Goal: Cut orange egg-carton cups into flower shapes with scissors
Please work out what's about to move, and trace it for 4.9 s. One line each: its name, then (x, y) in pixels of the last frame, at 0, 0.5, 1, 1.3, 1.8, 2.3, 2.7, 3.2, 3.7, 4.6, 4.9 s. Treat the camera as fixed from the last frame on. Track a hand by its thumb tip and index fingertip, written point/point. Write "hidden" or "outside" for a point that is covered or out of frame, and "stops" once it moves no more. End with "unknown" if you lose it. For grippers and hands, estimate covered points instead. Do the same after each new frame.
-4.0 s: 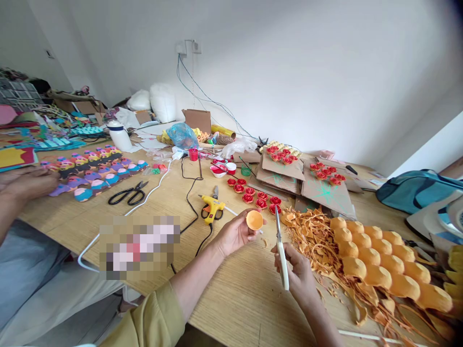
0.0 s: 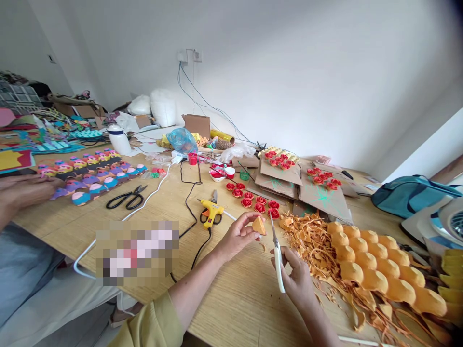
white-handled scissors: (277, 250) (277, 252) (286, 249) (299, 248) (286, 250) (297, 240) (312, 229) (288, 214) (299, 228) (299, 230) (297, 232)
round trimmed orange carton cup: (259, 226) (254, 220) (255, 224) (243, 223) (250, 237) (248, 240) (248, 239) (248, 238) (248, 239) (247, 236) (247, 233)
jagged-edged orange carton cup: hidden hidden hidden hidden hidden hidden hidden hidden (279, 233) (274, 239) (269, 242)
left hand: (261, 233)/(260, 218) (255, 224)/(255, 212) (255, 228)/(259, 214) (245, 230)/(242, 217) (254, 246)/(255, 230) (249, 249)/(255, 236) (246, 246)/(252, 232) (248, 247)/(250, 233) (250, 248)/(252, 235) (247, 242)/(251, 233) (248, 238)/(255, 225)
right hand: (274, 259)/(277, 269) (273, 260)/(273, 266) (280, 259)/(273, 257) (299, 255)/(283, 254) (281, 259)/(275, 263) (289, 251)/(290, 246) (303, 242)/(307, 239) (289, 226)/(291, 222) (288, 239)/(292, 236) (284, 240)/(290, 235) (280, 243)/(285, 237)

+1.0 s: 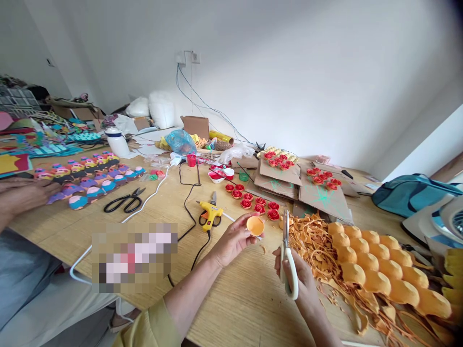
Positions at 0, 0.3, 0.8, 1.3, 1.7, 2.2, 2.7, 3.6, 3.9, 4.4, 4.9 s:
white-handled scissors: (287, 252) (300, 250) (286, 253) (297, 241) (313, 230) (288, 215) (299, 229) (300, 231) (297, 233) (315, 233) (294, 234)
round trimmed orange carton cup: (255, 227) (242, 226) (250, 239) (248, 243) (248, 241) (248, 240) (248, 241) (247, 238) (247, 235) (246, 233) (246, 231)
jagged-edged orange carton cup: hidden hidden hidden hidden hidden hidden (280, 235) (275, 241) (270, 244) (281, 242) (271, 257)
left hand: (255, 231)/(259, 216) (244, 232)/(242, 219) (254, 249)/(255, 232) (249, 252)/(255, 238) (246, 249)/(252, 234) (248, 250)/(250, 235) (250, 250)/(251, 237) (247, 244)/(251, 235) (248, 240)/(254, 227) (274, 234)/(274, 233) (274, 242)/(273, 234)
right hand: (280, 262)/(273, 260) (300, 258)/(283, 257) (281, 261)/(276, 266) (290, 253)/(290, 248) (304, 243)/(307, 241) (289, 227)/(291, 223) (288, 241)/(293, 238) (284, 242)/(290, 237) (280, 245)/(285, 239) (294, 241)/(299, 235) (281, 250)/(281, 244)

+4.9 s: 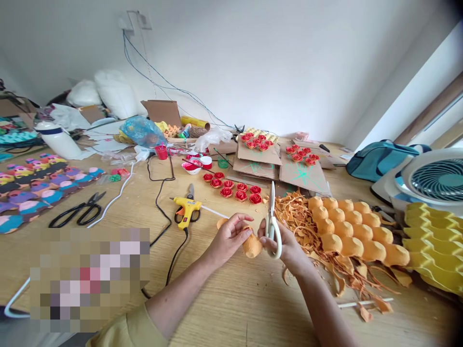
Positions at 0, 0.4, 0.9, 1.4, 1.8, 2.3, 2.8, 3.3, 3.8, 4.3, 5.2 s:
white-handled scissors: (272, 220) (283, 219) (281, 220) (267, 226) (259, 233) (252, 236) stops
jagged-edged orange carton cup: (252, 246) (253, 226) (242, 219) (230, 220) (224, 221) (232, 214) (241, 222) (241, 222) (238, 221) (241, 224) (242, 218)
left hand: (253, 231)/(252, 222) (254, 233)/(253, 220) (235, 218)/(245, 211) (227, 215)/(237, 214) (223, 215)/(232, 214) (221, 209)/(225, 205) (233, 220)/(234, 214) (232, 220)/(233, 213) (230, 215)/(233, 211) (233, 219)/(236, 216) (239, 227)/(237, 212)
right hand: (259, 239)/(261, 231) (262, 230)/(268, 228) (261, 232)/(266, 227) (259, 236)/(258, 233) (252, 242)/(255, 242) (247, 246)/(252, 245) (248, 246)/(252, 244) (250, 243)/(256, 250) (248, 243)/(256, 251) (248, 244)/(254, 248) (250, 240)/(254, 247)

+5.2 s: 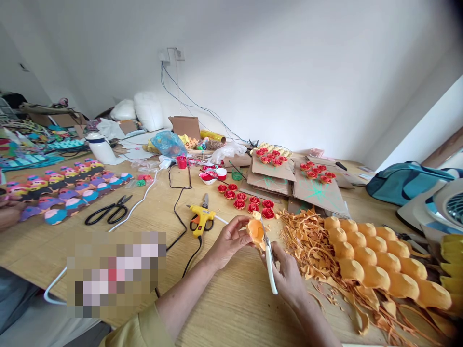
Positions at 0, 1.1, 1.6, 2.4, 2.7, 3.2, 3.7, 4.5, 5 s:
left hand: (254, 239)/(252, 225) (247, 232)/(251, 220) (246, 231)/(250, 220) (249, 233)/(252, 226) (250, 236)/(254, 226) (244, 227)/(249, 227) (255, 239)/(249, 221) (254, 241)/(252, 225) (252, 235)/(248, 221)

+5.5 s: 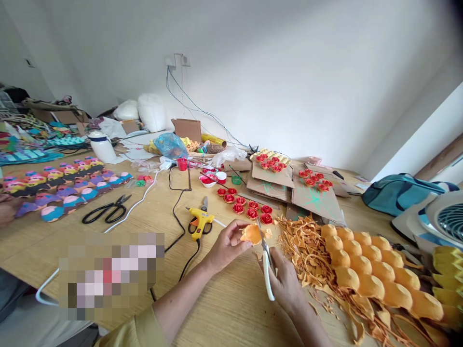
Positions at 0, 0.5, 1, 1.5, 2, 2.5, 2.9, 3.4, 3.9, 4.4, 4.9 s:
left hand: (255, 243)/(250, 229) (248, 235)/(247, 225) (252, 239)/(248, 230) (251, 237)/(248, 231) (252, 240)/(247, 232) (244, 229)/(244, 231) (251, 239)/(248, 234) (244, 227)/(247, 232) (254, 245)/(248, 230) (255, 249)/(249, 232) (258, 255)/(251, 235)

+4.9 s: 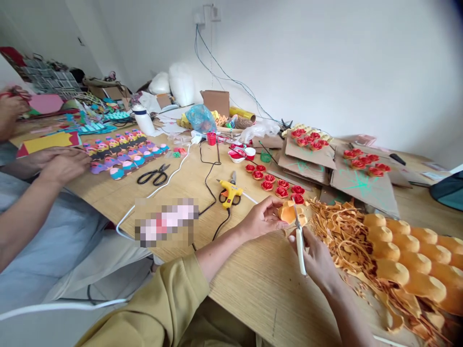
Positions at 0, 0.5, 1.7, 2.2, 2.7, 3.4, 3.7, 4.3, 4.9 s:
jagged-edged orange carton cup: (288, 213) (287, 211) (288, 212) (286, 209) (286, 207) (289, 209) (290, 208) (286, 203) (293, 199)
left hand: (292, 228)/(283, 209) (290, 223)/(284, 209) (285, 220)/(284, 208) (282, 211)/(284, 205) (280, 205)/(283, 204) (294, 221)/(289, 204) (294, 219)/(290, 205) (292, 212)/(288, 204) (294, 204)/(294, 200)
right hand: (290, 239)/(295, 245) (290, 236)/(299, 247) (288, 234)/(294, 242) (286, 234)/(293, 246) (290, 233)/(290, 252) (300, 236)/(288, 252) (298, 239)/(289, 256) (292, 235)/(284, 248) (299, 226)/(292, 240)

